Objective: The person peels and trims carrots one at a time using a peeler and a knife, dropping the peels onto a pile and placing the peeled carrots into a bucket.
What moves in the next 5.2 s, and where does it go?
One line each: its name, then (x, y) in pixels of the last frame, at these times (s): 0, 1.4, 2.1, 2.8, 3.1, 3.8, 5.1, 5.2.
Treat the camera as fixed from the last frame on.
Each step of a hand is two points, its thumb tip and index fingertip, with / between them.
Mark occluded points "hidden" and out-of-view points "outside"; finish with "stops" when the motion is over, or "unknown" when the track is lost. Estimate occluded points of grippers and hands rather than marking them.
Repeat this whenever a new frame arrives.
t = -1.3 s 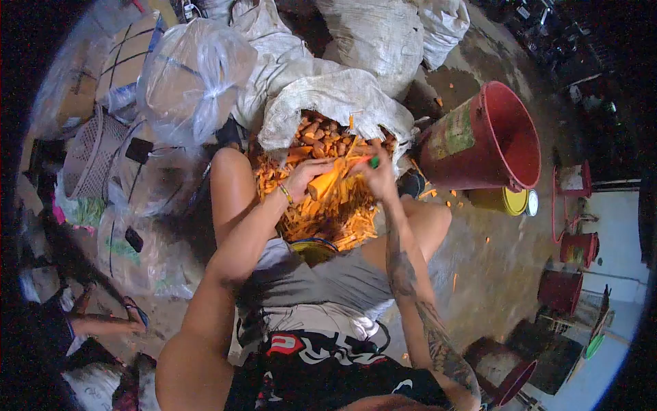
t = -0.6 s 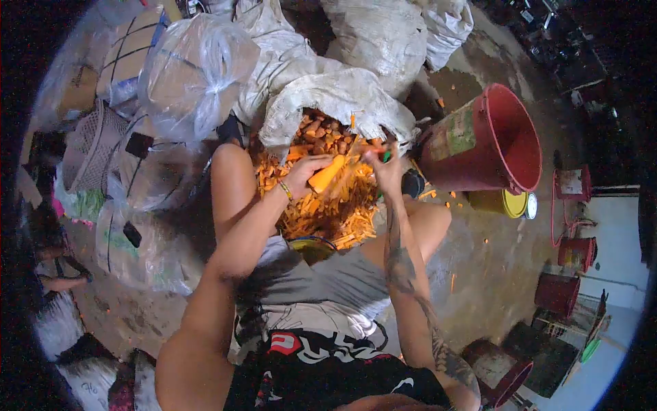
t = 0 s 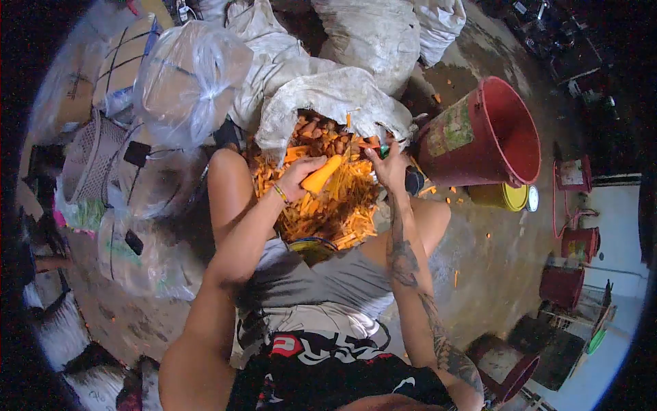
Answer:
orange vegetable peeler: (365, 146) (330, 207) (401, 167) (465, 161) (465, 158) (463, 150) (470, 160) (470, 162)
green-handled knife: (384, 149) (329, 174) (405, 187) (448, 161) stops
carrot: (321, 175) (325, 162) (392, 126) hidden hidden hidden hidden hidden
white woven sack of carrots: (331, 100) (331, 100) (331, 100) (345, 100) (362, 95) (343, 112) (355, 111) (363, 109)
left hand: (322, 162)/(333, 167) (307, 150)/(312, 149) (327, 153)/(327, 160) (336, 103)/(328, 110) (364, 56)/(363, 58) (348, 108)/(346, 111) (361, 71)/(338, 65) (374, 77)/(354, 62)
right hand: (369, 150)/(387, 142) (319, 174)/(340, 184) (406, 138)/(396, 145) (488, 149)/(470, 138) (487, 147)/(470, 136) (482, 143)/(464, 136) (492, 153)/(476, 142) (492, 154)/(475, 142)

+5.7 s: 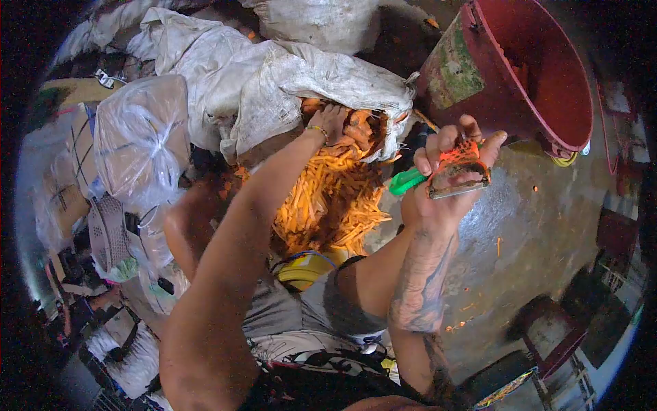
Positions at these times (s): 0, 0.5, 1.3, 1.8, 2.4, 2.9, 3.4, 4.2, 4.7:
orange vegetable peeler: (459, 167) (376, 143) (301, 166) (281, 198) (311, 159) (258, 234) (313, 156) (273, 214) (277, 199)
green-handled knife: (415, 178) (421, 135) (328, 162) (298, 188) (335, 156) (276, 221) (336, 154) (290, 201) (293, 194)
carrot: hidden (295, 122) (254, 224) (256, 223) (257, 222) (258, 223) (257, 219) (258, 223) (253, 220)
left hand: (340, 125)/(346, 105) (275, 125)/(282, 123) (245, 209)/(261, 205) (243, 209)/(262, 203) (244, 214)/(264, 208) (250, 213)/(268, 205) (246, 214)/(264, 201) (249, 213)/(265, 201) (242, 212)/(262, 204)
right hand: (506, 141)/(466, 121) (397, 115)/(397, 115) (301, 175)/(322, 153) (273, 200)/(288, 172) (300, 167)/(324, 145) (268, 229)/(269, 213) (297, 174)/(316, 144) (275, 208)/(287, 181) (270, 205)/(281, 174)

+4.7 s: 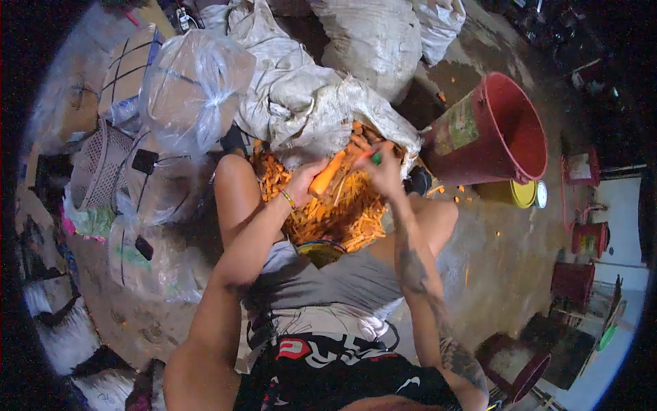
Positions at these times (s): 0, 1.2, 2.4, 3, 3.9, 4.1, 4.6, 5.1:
orange vegetable peeler: (362, 158) (384, 143) (422, 137) (416, 136) (335, 179) (386, 143) (331, 183) (381, 147)
green-handled knife: (377, 157) (402, 145) (443, 143) (434, 138) (353, 172) (401, 146) (351, 176) (397, 149)
carrot: (327, 174) (328, 176) (362, 153) (363, 141) (331, 170) (327, 176) stops
left hand: (324, 163)/(338, 165) (327, 167)/(338, 168) (353, 161)/(347, 155) (344, 131)/(340, 134) (329, 161)/(339, 162) (324, 167)/(337, 172) stops
right hand: (358, 160)/(371, 143) (384, 144)/(395, 143) (427, 137)/(438, 141) (417, 136)/(432, 135) (339, 184)/(353, 165) (381, 144)/(396, 146) (337, 186)/(347, 165) (373, 150)/(389, 143)

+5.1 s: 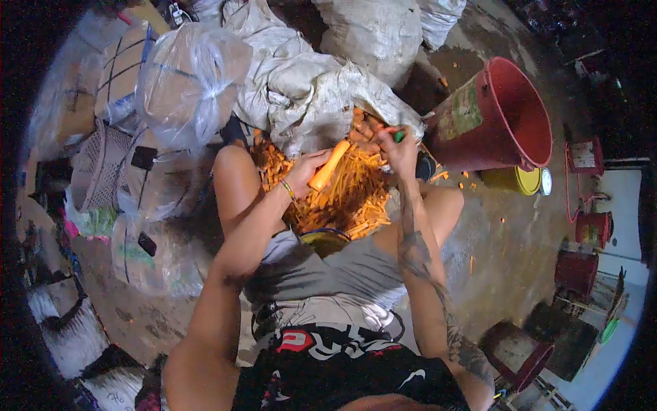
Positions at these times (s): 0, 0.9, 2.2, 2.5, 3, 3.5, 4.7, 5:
orange vegetable peeler: (383, 133) (376, 132) (339, 195) (341, 199) (406, 150) (439, 148) (407, 148) (381, 165)
green-handled knife: (399, 135) (393, 135) (341, 165) (335, 166) (391, 167) (447, 170) (427, 127) (392, 132)
carrot: (330, 166) (328, 166) (327, 158) (321, 153) (332, 131) (510, 103) hidden hidden
left hand: (329, 156)/(340, 155) (328, 153)/(341, 159) (315, 148)/(323, 148) (304, 148)/(313, 145) (316, 122)/(324, 128) (383, 124)/(381, 120) (356, 137)/(359, 143) (350, 129)/(351, 132)
right hand: (375, 136)/(391, 128) (376, 135)/(394, 126) (324, 174)/(344, 166) (322, 171)/(340, 167) (440, 125)/(410, 136) (468, 132)/(451, 134) (424, 120)/(427, 128) (385, 132)/(393, 128)

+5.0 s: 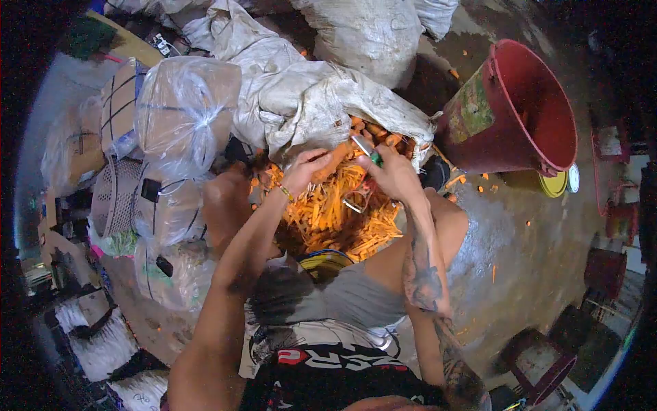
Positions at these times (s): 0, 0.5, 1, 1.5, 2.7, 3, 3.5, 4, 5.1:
orange vegetable peeler: (361, 195) (337, 217) (356, 147) (318, 187) (323, 197) (309, 225) (315, 244) (303, 233) (342, 163)
green-handled knife: (373, 155) (322, 175) (375, 147) (337, 176) (336, 174) (316, 189) (300, 207) (306, 198) (358, 156)
carrot: (331, 162) (301, 192) (302, 196) (303, 196) (295, 192) (297, 195) (299, 185) (297, 194) (304, 205)
left hand: (328, 155)/(334, 154) (303, 181)/(311, 178) (299, 183)/(312, 181) (301, 180)/(315, 180) (290, 173)/(304, 174) (293, 174)/(307, 172) (290, 169)/(300, 168) (294, 173)/(302, 176) (306, 184)/(316, 182)
right hand: (360, 158)/(376, 147) (319, 178)/(337, 190) (345, 157)/(363, 143) (324, 175)/(338, 162) (328, 176)/(341, 157) (300, 214)/(316, 188) (291, 217)/(313, 210) (289, 216)/(310, 198) (335, 168)/(355, 144)

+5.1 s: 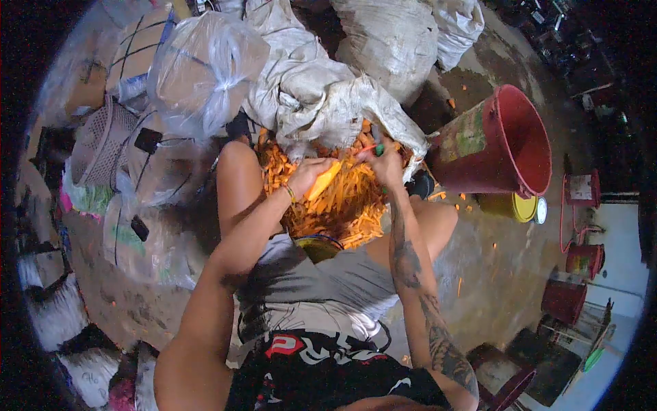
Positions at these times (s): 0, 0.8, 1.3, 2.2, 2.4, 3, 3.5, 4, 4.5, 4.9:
orange vegetable peeler: (363, 151) (355, 151) (363, 149) (339, 187) (328, 194) (354, 192) (451, 158) (452, 154) (452, 152) (399, 166)
green-handled knife: (379, 148) (372, 151) (377, 148) (356, 160) (345, 163) (370, 210) (446, 179) (479, 153) (478, 150) (416, 139)
carrot: (323, 181) (323, 167) (323, 172) (324, 160) (329, 162) (335, 166) (523, 137) hidden hidden hidden
carrot: hidden hidden hidden hidden hidden hidden hidden (393, 148) (395, 144) (369, 132)
left hand: (331, 161)/(338, 163) (323, 151)/(332, 157) (328, 154)/(336, 162) (315, 146)/(324, 147) (318, 151)/(327, 153) (326, 154)/(327, 165) (350, 155)/(343, 158) (390, 150)/(385, 144) (391, 137)/(389, 138) (376, 138)/(374, 127)
right hand: (358, 154)/(377, 138) (355, 154)/(369, 139) (360, 150)/(373, 139) (341, 169)/(357, 154) (324, 175)/(347, 155) (350, 170)/(350, 185) (476, 143)/(456, 142) (475, 138)/(470, 147) (474, 137)/(469, 146) (408, 137)/(417, 137)

